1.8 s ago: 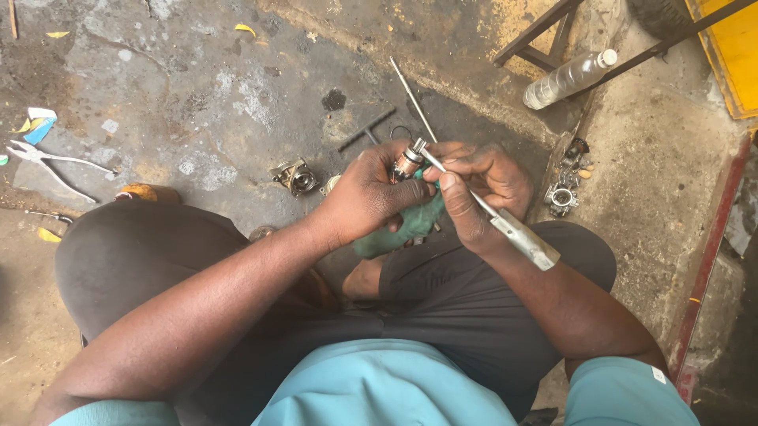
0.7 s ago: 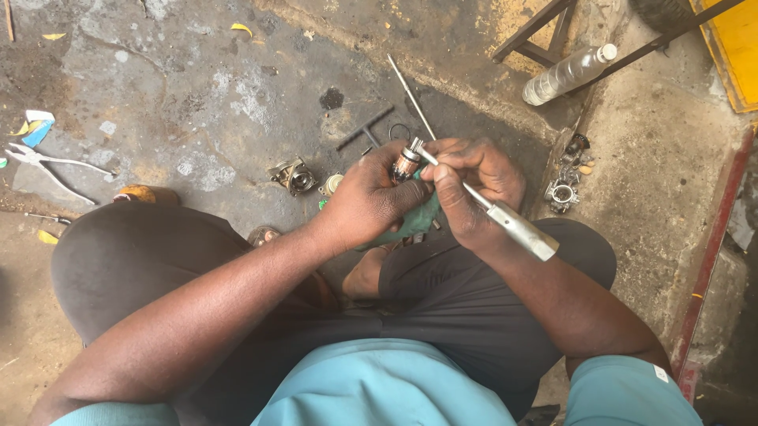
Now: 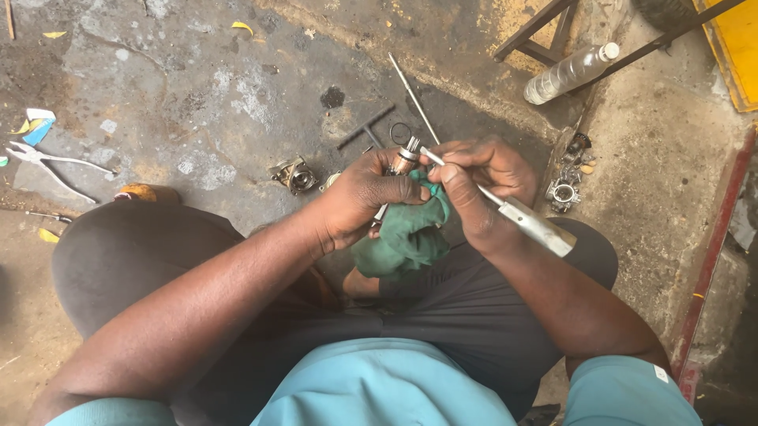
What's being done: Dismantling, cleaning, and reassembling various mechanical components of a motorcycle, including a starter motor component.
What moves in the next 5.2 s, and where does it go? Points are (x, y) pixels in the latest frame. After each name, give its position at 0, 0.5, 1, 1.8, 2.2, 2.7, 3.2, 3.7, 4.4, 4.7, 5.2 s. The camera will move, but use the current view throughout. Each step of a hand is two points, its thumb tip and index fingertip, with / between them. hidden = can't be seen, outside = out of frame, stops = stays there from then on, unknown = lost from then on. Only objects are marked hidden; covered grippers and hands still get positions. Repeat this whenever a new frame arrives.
starter motor armature: (397, 178) (398, 179) (397, 180) (400, 182) (405, 183) (408, 191) (380, 148) (397, 167) (401, 175) stops
screwdriver with pale handle: (499, 204) (491, 202) (492, 200) (498, 205) (504, 187) (502, 186) (533, 179) (536, 155) (508, 195) stops
green rag: (409, 231) (410, 228) (408, 228) (412, 231) (415, 233) (421, 235) (407, 188) (418, 207) (415, 221) stops
left hand: (425, 192)/(436, 172) (425, 196)/(436, 179) (423, 195)/(433, 181) (425, 200)/(439, 183) (423, 208)/(441, 186) (423, 216)/(447, 187) (418, 169)/(414, 153) (432, 179)/(434, 188) (431, 189)/(440, 176) (433, 190)/(440, 177) (437, 190)/(433, 185)
right hand: (446, 168)/(452, 164) (441, 167)/(445, 161) (439, 169)/(443, 165) (452, 166)/(452, 159) (459, 150)/(456, 138) (436, 176)/(446, 151) (485, 138)/(464, 163) (493, 137)/(484, 148) (446, 172)/(450, 162) (448, 168)/(453, 162) (443, 167)/(448, 167)

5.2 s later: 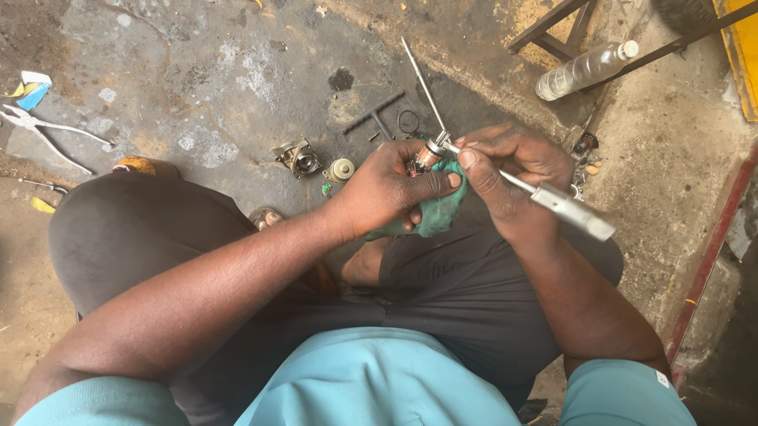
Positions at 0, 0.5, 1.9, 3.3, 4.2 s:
starter motor armature: (422, 162) (421, 162) (419, 163) (419, 159) (407, 142)
screwdriver with pale handle: (532, 191) (524, 195) (523, 194) (466, 180) hidden
green rag: (436, 207) (436, 209) (430, 216) (438, 166) (426, 222)
left hand: (458, 180)/(451, 175) (459, 180)/(448, 176) (457, 183)/(446, 178) (438, 170)/(423, 172) (429, 155)/(416, 133)
right hand: (467, 156)/(473, 157) (465, 156)/(473, 154) (461, 156)/(470, 157) (457, 132)/(453, 119) (398, 217)/(400, 202)

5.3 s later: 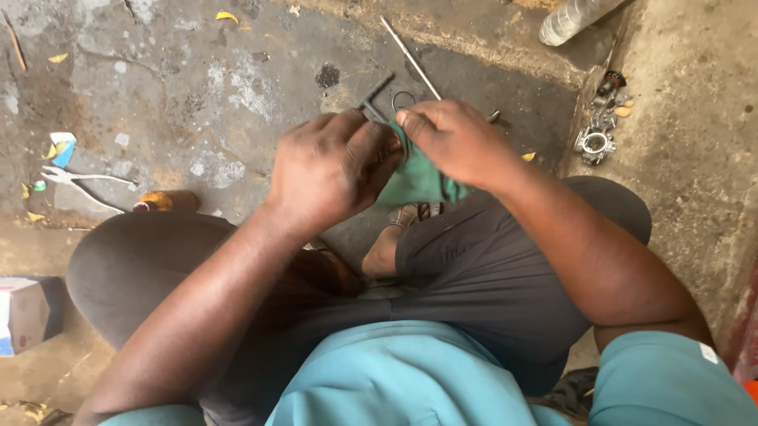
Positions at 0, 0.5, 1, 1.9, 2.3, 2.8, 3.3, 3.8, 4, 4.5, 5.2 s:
starter motor armature: (381, 147) (369, 131) (386, 149) (387, 162) (394, 158) (391, 159) (395, 168) (391, 166) (392, 161) (390, 157) (388, 152)
green rag: (417, 175) (394, 113) (426, 182) (433, 172) (431, 176) (450, 163) (468, 139) (432, 167) (436, 161) (430, 161) (436, 157)
left hand: (395, 151)/(378, 137) (384, 126)/(376, 132) (411, 154)/(398, 131) (388, 134)/(396, 117) (398, 142)/(396, 110) (392, 135)/(391, 103) (400, 138)/(413, 134) (399, 140)/(413, 135) (405, 144)/(413, 134) (406, 145)/(408, 136) (407, 146)/(405, 131)
right hand: (404, 113)/(415, 131) (400, 133)/(404, 114) (445, 78)/(446, 97) (416, 145)/(425, 125) (429, 134)/(439, 145) (420, 160)/(414, 131) (462, 120)/(469, 112) (428, 148)/(430, 136) (428, 145)/(429, 135) (422, 143)/(423, 126) (424, 138)/(438, 128)

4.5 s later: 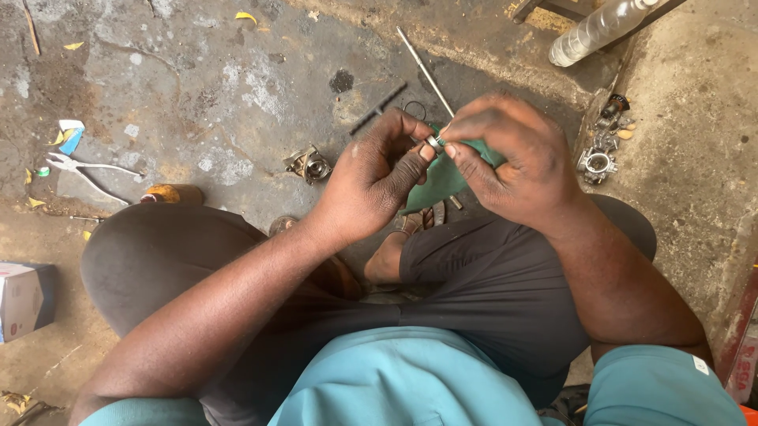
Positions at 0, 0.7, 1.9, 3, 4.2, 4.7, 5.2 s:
starter motor armature: (411, 163) (411, 158) (410, 158) (411, 155) (398, 152) (333, 105) (373, 131)
green rag: (452, 169) (458, 166) (461, 172) (478, 161) (451, 132) (419, 98) (503, 139)
left hand: (429, 152)/(430, 143) (431, 153)/(428, 139) (440, 165)/(420, 134) (433, 160)/(423, 139) (429, 166)/(419, 165) (375, 106)/(366, 113) (403, 134)/(392, 144)
right hand: (445, 151)/(448, 134) (446, 147)/(463, 138) (455, 136)/(473, 129) (503, 93)/(525, 90) (502, 83)/(481, 63) (488, 109)/(476, 112) (598, 105)/(591, 123)

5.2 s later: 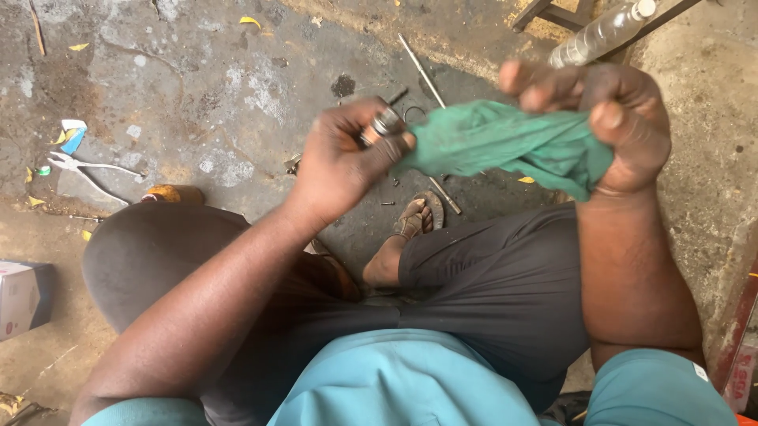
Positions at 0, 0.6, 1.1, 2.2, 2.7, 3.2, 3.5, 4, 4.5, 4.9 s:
starter motor armature: (374, 133) (398, 143) (401, 151) (407, 161) (406, 162) (408, 165) (404, 163) (406, 156) stops
green rag: (503, 142) (498, 177) (467, 156) (465, 155) (465, 157) (477, 156) (473, 166) (469, 159) (467, 155) (457, 169)
left hand: (404, 135)/(392, 146) (421, 149)/(418, 139) (423, 154)/(425, 125) (427, 166)/(428, 122) (425, 164)/(426, 127) (434, 164)/(438, 154) (429, 164)/(433, 141) (428, 167)/(430, 121) stops
right hand: (597, 110)/(589, 128) (458, 144)/(460, 129) (436, 149)/(441, 136) (436, 143)/(448, 137) (435, 143)/(446, 138) (458, 122)/(467, 118) (448, 140)/(455, 134) (440, 140)/(450, 129) (442, 137)/(454, 130) (443, 137)/(461, 130)

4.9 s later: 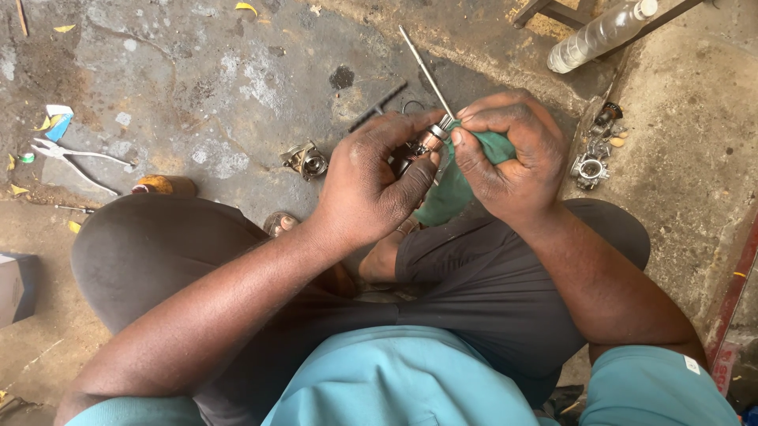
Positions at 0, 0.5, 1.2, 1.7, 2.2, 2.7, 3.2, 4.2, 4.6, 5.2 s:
starter motor armature: (418, 150) (420, 149) (414, 147) (413, 146) (412, 142) (409, 146) (398, 145) (355, 111) (351, 107) (390, 142)
green rag: (465, 166) (469, 162) (457, 168) (454, 166) (456, 162) (458, 162) (443, 182) (415, 118) (481, 129) (581, 110)
left hand: (431, 162)/(436, 114) (436, 164)/(439, 114) (429, 159)/(432, 105) (429, 155)/(429, 108) (423, 147)/(429, 108) (419, 136)/(432, 113) (432, 146)/(427, 135) (389, 113)/(388, 118) (390, 104)/(384, 110) (421, 161)/(410, 158)
right hand: (452, 133)/(470, 126) (455, 130)/(472, 126) (445, 142)/(459, 136) (440, 148)/(450, 141) (455, 132)/(469, 128) (455, 133)/(471, 128) (439, 161)/(453, 143) (449, 143)/(446, 134) (554, 124)/(543, 119) (728, 72)/(668, 48)

